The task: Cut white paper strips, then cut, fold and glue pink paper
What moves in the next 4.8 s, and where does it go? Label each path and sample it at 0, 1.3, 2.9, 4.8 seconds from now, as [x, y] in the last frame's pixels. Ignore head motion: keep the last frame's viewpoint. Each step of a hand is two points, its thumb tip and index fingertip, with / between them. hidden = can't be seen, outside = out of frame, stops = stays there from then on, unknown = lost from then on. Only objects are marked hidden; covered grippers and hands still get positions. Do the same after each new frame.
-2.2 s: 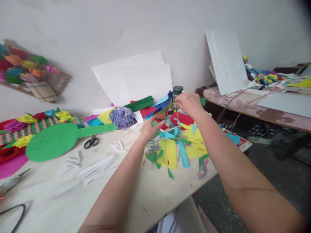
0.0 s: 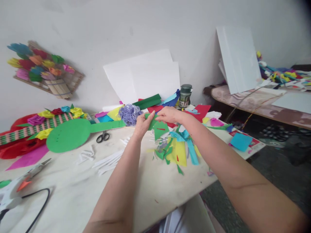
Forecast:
right hand: [156, 119]/[162, 123] [162, 117]/[153, 106] [162, 124]/[166, 126] [163, 133]/[163, 123]

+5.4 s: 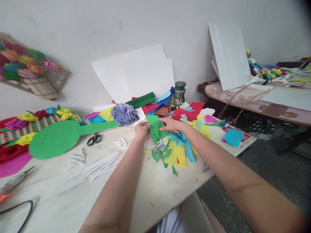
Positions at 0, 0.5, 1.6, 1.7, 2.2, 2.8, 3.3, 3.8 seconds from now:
folded red crepe paper: [182, 115] [182, 115] [182, 115] [182, 115] [178, 114] [177, 109] [170, 102] [160, 111]
green paper offcut: [155, 127] [160, 131] [161, 129] [162, 130] stops
left hand: [152, 125]/[148, 123] [155, 122]/[148, 118] [167, 138]/[161, 125] [163, 132]/[158, 125] [157, 125]/[153, 120] [163, 121]/[161, 119] [162, 114]/[161, 115] [155, 109]/[157, 108]
right hand: [160, 130]/[156, 120] [162, 125]/[156, 120] [154, 113]/[156, 114] [150, 112]/[152, 113] [182, 110]/[184, 109] [182, 106]/[182, 106] [179, 96]/[176, 94] [159, 108]/[158, 107]

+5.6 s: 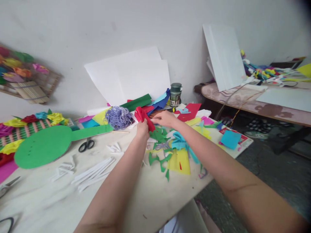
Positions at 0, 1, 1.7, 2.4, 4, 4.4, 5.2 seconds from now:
folded red crepe paper: [145, 118] [159, 117] [151, 117] [145, 118] [89, 124] stops
flat red paper sheet: [191, 111] hidden [194, 96] [154, 114] [89, 121] stops
green paper offcut: [158, 135] [158, 135] [158, 135] [158, 135] [150, 133] [157, 132] [162, 136]
left hand: [146, 118]/[148, 118] [162, 118]/[163, 118] [156, 118]/[157, 119] [144, 112]/[150, 115] [111, 114]/[112, 115] [161, 140]/[152, 122] [166, 144]/[156, 129]

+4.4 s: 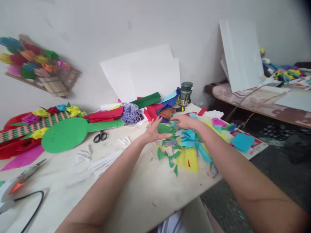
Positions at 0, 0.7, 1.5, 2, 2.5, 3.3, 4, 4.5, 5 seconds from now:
small white paper piece: [214, 115] [214, 115] [202, 115] [195, 116] [185, 119] [176, 104] [157, 120] [154, 122] [151, 122]
green paper offcut: [166, 129] [170, 134] [157, 130] [163, 132] stops
blue paper square: [242, 142] [242, 142] [242, 142] [226, 143] [219, 144] stops
left hand: [171, 137]/[162, 119] [175, 142]/[165, 126] [184, 150]/[177, 127] [184, 147]/[177, 127] [185, 146]/[179, 129] [170, 122]/[165, 113] [155, 119]/[154, 114] [152, 116]/[152, 119] unknown
right hand: [177, 125]/[170, 121] [173, 124]/[168, 123] [210, 108]/[208, 109] [199, 118]/[197, 117] [190, 121]/[187, 121] [184, 104]/[182, 104] [158, 116]/[159, 116] [152, 115]/[157, 117] [150, 113]/[153, 117]

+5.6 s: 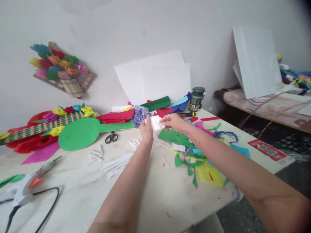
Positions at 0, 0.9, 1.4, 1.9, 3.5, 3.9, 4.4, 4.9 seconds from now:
small white paper piece: [155, 123] [149, 106] stops
dark and light blue crepe paper: [181, 104] [181, 104] hidden hidden [177, 109] [179, 107] [178, 110] [182, 114]
left hand: [150, 115]/[152, 122] [142, 119]/[143, 121] [144, 116]/[152, 115] [149, 114]/[159, 112] [170, 114]/[170, 112] [176, 115]/[176, 112] [177, 117]/[177, 115] [177, 120]/[177, 117]
right hand: [161, 124]/[160, 123] [155, 109]/[155, 107] unknown

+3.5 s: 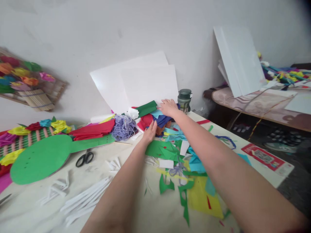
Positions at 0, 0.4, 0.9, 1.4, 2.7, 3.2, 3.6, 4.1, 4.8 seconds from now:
pink crepe paper sheet: hidden hidden [164, 113] [159, 112] [174, 91] [152, 88] [128, 112] [78, 135] [87, 158]
dark and light blue crepe paper: [162, 118] [164, 115] [163, 119] [167, 122] stops
left hand: [156, 123]/[156, 120] [162, 123]/[162, 119] [164, 125]/[163, 123] [164, 128]/[164, 125] [160, 126]/[160, 121] [133, 117]/[147, 117] [105, 127]/[108, 120] [45, 159]/[49, 145] [54, 183]/[55, 173]
right hand: [160, 109]/[160, 106] [161, 121]/[163, 122] [161, 119]/[161, 117] [163, 116]/[163, 110] [166, 95]/[171, 91] [156, 89]/[156, 75] [149, 114]/[149, 101] [121, 165]/[123, 153] [120, 177]/[129, 158]

